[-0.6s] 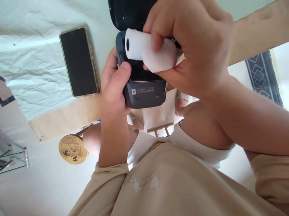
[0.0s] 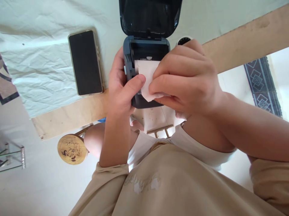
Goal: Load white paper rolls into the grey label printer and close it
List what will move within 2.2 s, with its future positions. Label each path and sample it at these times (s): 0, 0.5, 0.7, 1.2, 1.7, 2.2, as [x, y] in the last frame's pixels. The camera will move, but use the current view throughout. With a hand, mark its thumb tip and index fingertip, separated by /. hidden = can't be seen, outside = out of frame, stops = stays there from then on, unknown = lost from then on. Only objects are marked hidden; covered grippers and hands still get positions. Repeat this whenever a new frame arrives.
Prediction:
white paper roll: [149, 73] [150, 74] [150, 74] [152, 76] [153, 85] [153, 90]
left hand: [142, 79]/[138, 46] [147, 85]/[133, 42] [147, 81]/[136, 43] [147, 89]/[129, 41] [150, 93]/[131, 46] [148, 92]/[134, 48]
right hand: [158, 89]/[156, 88] [160, 82]/[156, 64] [156, 90]/[153, 64] [193, 33]/[193, 0] [177, 78]/[172, 65] [177, 78]/[167, 73]

